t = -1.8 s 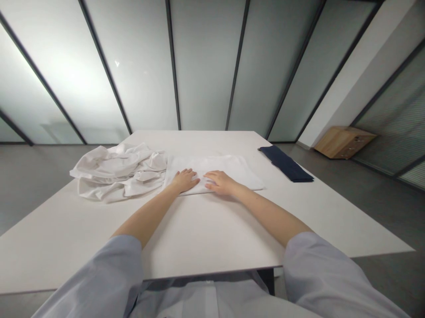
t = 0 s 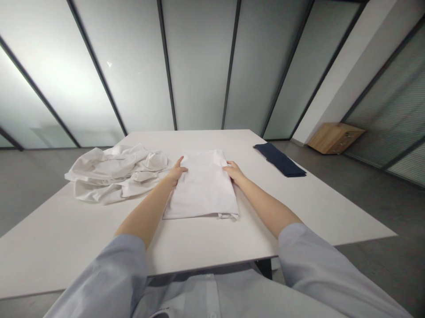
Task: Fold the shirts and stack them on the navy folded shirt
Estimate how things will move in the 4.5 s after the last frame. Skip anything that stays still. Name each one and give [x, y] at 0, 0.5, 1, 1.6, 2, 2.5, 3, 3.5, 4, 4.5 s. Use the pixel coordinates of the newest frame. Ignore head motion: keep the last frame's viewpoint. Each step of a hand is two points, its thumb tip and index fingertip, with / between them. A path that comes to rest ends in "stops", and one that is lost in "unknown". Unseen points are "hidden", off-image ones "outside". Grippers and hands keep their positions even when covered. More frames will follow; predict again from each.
white shirt: [203, 183] [202, 183] [203, 183] [206, 180] [203, 162] [203, 166] [201, 166] [202, 169] [200, 168] [199, 172]
left hand: [189, 169]/[183, 157] [187, 166]/[185, 163] [186, 174]/[186, 168] [184, 161]/[185, 161] [184, 138]/[184, 139] [181, 175]/[186, 170] [182, 175]/[184, 174] [178, 179]/[184, 175] [179, 166]/[179, 170] [174, 168]/[173, 164]
right hand: [223, 168]/[224, 162] [223, 169]/[219, 163] [224, 172]/[218, 164] [230, 157]/[227, 155] [228, 138]/[227, 137] [224, 172]/[220, 169] [224, 176]/[218, 171] [223, 177]/[217, 174] [225, 168]/[223, 169] [222, 167]/[223, 162]

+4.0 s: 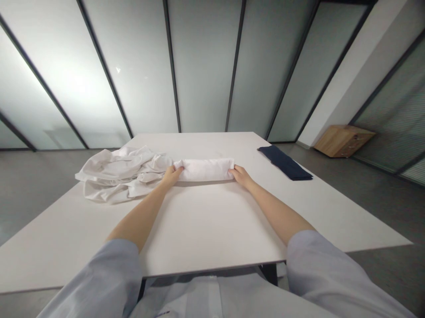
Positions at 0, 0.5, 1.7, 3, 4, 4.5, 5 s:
white shirt: [205, 170] [203, 174] [205, 177] [241, 165] [271, 159] [284, 156] [283, 157]
left hand: [183, 168]/[183, 172] [178, 169]/[177, 165] [188, 172]/[185, 163] [188, 178]/[185, 171] stops
right hand: [230, 170]/[227, 172] [226, 169]/[227, 165] [222, 178]/[225, 176] [247, 167]/[251, 167] unknown

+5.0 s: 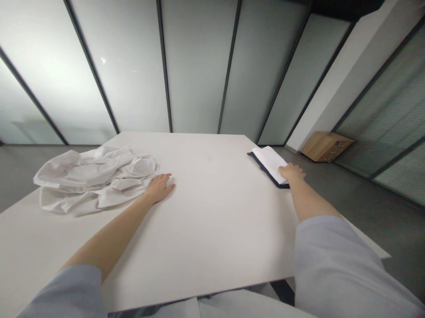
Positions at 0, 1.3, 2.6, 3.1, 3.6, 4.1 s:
white shirt: [92, 168] [92, 168] [134, 126] [192, 172] [202, 180] [199, 176]
left hand: [173, 185]/[171, 175] [174, 186]/[174, 180] [130, 117]/[130, 114] [183, 185]/[189, 178] [185, 187]/[194, 182] [176, 179]/[177, 169]
right hand: [282, 167]/[288, 167] [215, 182]/[214, 178] [216, 182]/[214, 178] [226, 172]/[225, 166] [215, 181]/[213, 182] [213, 178]/[215, 184]

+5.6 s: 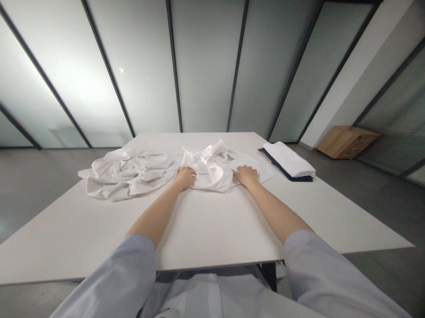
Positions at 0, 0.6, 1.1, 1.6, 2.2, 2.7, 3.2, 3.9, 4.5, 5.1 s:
white shirt: [216, 168] [214, 168] [217, 174] [220, 172] [215, 181] [213, 189] [216, 193] [216, 189] [215, 191] [218, 200]
left hand: [193, 178]/[196, 176] [187, 169]/[185, 158] [211, 183]/[199, 176] [221, 181]/[211, 182] [211, 182]/[202, 172] [196, 185]/[193, 171] [207, 178]/[207, 174] [144, 147]/[140, 140] [197, 179]/[190, 168] [199, 177]/[196, 170]
right hand: [232, 171]/[238, 171] [228, 174]/[235, 177] [226, 177]/[228, 170] [230, 177]/[236, 175] [221, 170]/[218, 166] [229, 185]/[235, 184] [224, 175]/[222, 173] [277, 148]/[282, 141] [227, 173]/[230, 168] [229, 174]/[232, 172]

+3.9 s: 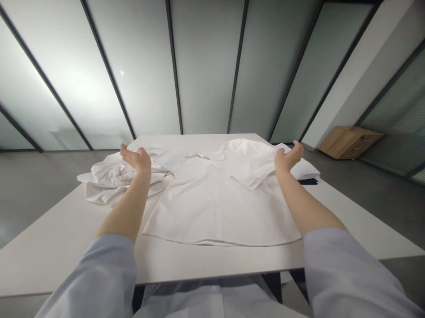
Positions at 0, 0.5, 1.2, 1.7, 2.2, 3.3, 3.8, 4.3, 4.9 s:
white shirt: [218, 193] [216, 194] [219, 204] [219, 216] [216, 213] [214, 202] stops
left hand: [144, 150]/[140, 143] [198, 182]/[191, 171] [200, 180]/[197, 173] [197, 177]/[194, 174] [197, 161]/[197, 161] [205, 178]/[198, 175] [198, 178]/[194, 174] [197, 181]/[195, 177] [202, 181]/[199, 174]
right hand: [280, 150]/[285, 143] [228, 175]/[232, 170] [231, 177]/[233, 175] [223, 178]/[229, 182] [217, 158]/[216, 159] [217, 171]/[222, 167] [225, 180]/[227, 175] [235, 185]/[235, 184] [232, 160]/[228, 163]

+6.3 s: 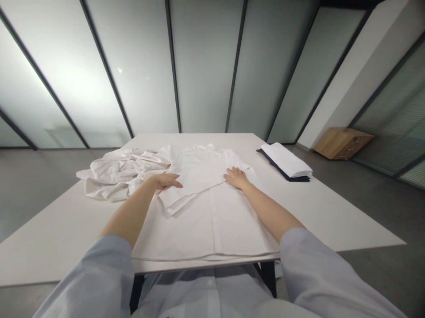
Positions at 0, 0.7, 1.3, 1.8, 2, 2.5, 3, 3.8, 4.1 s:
left hand: [182, 186]/[180, 177] [197, 179]/[194, 172] [194, 181]/[193, 174] [180, 169]/[178, 162] [170, 163]/[165, 155] [159, 153]/[151, 151] [206, 181]/[209, 177] [197, 178]/[198, 169] [194, 176]/[194, 168]
right hand: [226, 174]/[227, 169] [227, 175]/[229, 170] [227, 176]/[229, 174] [227, 176]/[229, 174] [227, 176]/[228, 173] [227, 176]/[228, 173] [228, 175]/[229, 173] [229, 154]/[228, 156] [235, 167]/[235, 166]

